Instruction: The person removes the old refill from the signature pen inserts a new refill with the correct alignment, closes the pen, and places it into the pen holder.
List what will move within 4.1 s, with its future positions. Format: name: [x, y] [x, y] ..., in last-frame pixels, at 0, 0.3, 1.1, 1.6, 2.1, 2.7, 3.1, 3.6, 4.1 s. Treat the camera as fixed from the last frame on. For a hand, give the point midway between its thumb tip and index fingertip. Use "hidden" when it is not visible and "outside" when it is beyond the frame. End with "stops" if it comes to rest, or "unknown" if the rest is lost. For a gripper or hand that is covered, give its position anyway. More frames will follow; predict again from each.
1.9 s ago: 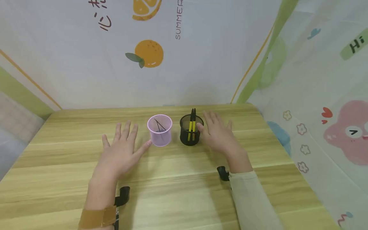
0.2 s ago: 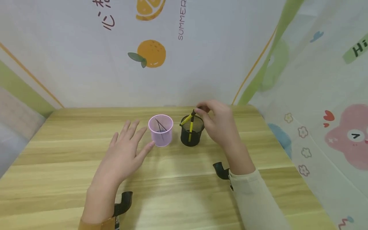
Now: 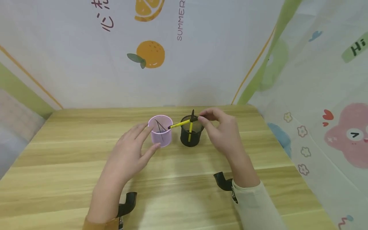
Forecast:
yellow pen barrel with black end: [179, 125] [175, 131] [169, 147] [172, 153] [174, 154] [173, 152] [173, 149] stops
black pen grip and tip section: [194, 119] [196, 127] [188, 146] [189, 152] [191, 153] [189, 151] [189, 148] [192, 147] [190, 148]
left hand: [153, 136] [159, 136] [160, 149] [164, 156] [165, 156] [165, 156] [165, 152] stops
right hand: [195, 118] [196, 128] [187, 147] [189, 154] [192, 156] [193, 155] [191, 153] [188, 151] [189, 150]

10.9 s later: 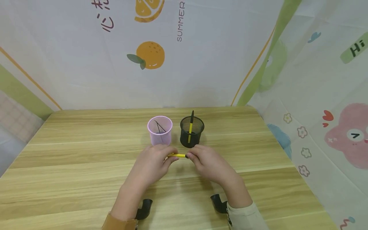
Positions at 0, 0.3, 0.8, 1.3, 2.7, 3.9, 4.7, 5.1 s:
yellow pen barrel with black end: [175, 155] [175, 155] [173, 155] [173, 155] [177, 155] [172, 156] [169, 157] [165, 157]

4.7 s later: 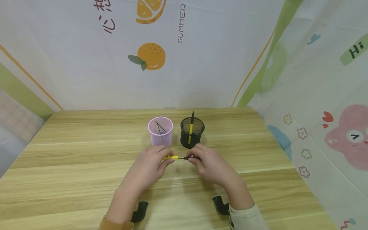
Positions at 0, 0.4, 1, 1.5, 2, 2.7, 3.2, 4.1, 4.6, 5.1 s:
yellow pen barrel with black end: [169, 158] [166, 157] [161, 156] [159, 156] [158, 156] [150, 161] [151, 166] [146, 168] [145, 168] [131, 168]
black pen grip and tip section: [189, 158] [190, 157] [193, 154] [194, 153] [195, 153] [196, 156] stops
thin black pen refill: [181, 158] [180, 157] [181, 155] [184, 151] [186, 151] [186, 153] stops
left hand: [171, 160] [169, 160] [163, 158] [161, 158] [160, 158] [149, 163] [147, 163] [140, 166] [138, 167] [146, 164]
right hand: [185, 160] [186, 159] [189, 157] [190, 156] [191, 156] [191, 158] stops

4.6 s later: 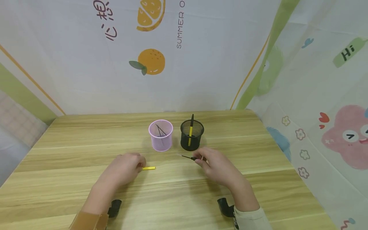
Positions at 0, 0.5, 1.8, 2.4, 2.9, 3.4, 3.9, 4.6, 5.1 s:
yellow pen barrel with black end: [146, 169] [133, 168] stops
black pen grip and tip section: [195, 158] [195, 158] [190, 162] [187, 163] [188, 164] stops
thin black pen refill: [186, 157] [186, 157] [179, 162] [181, 164] stops
left hand: [139, 169] [147, 166] [174, 163] [177, 166] [176, 168] [171, 168] [175, 169] stops
right hand: [191, 161] [191, 161] [185, 163] [183, 164] [183, 165] stops

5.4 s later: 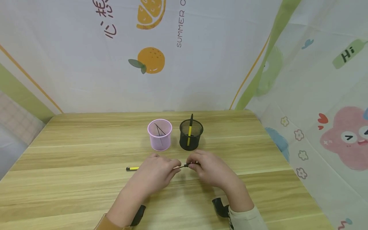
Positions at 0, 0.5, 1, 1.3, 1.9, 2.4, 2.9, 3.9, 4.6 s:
thin black pen refill: [179, 167] [181, 166] [180, 165] [179, 163] [184, 153] [185, 154] stops
left hand: [176, 171] [172, 170] [172, 168] [171, 167] [174, 155] [173, 157] [174, 155] stops

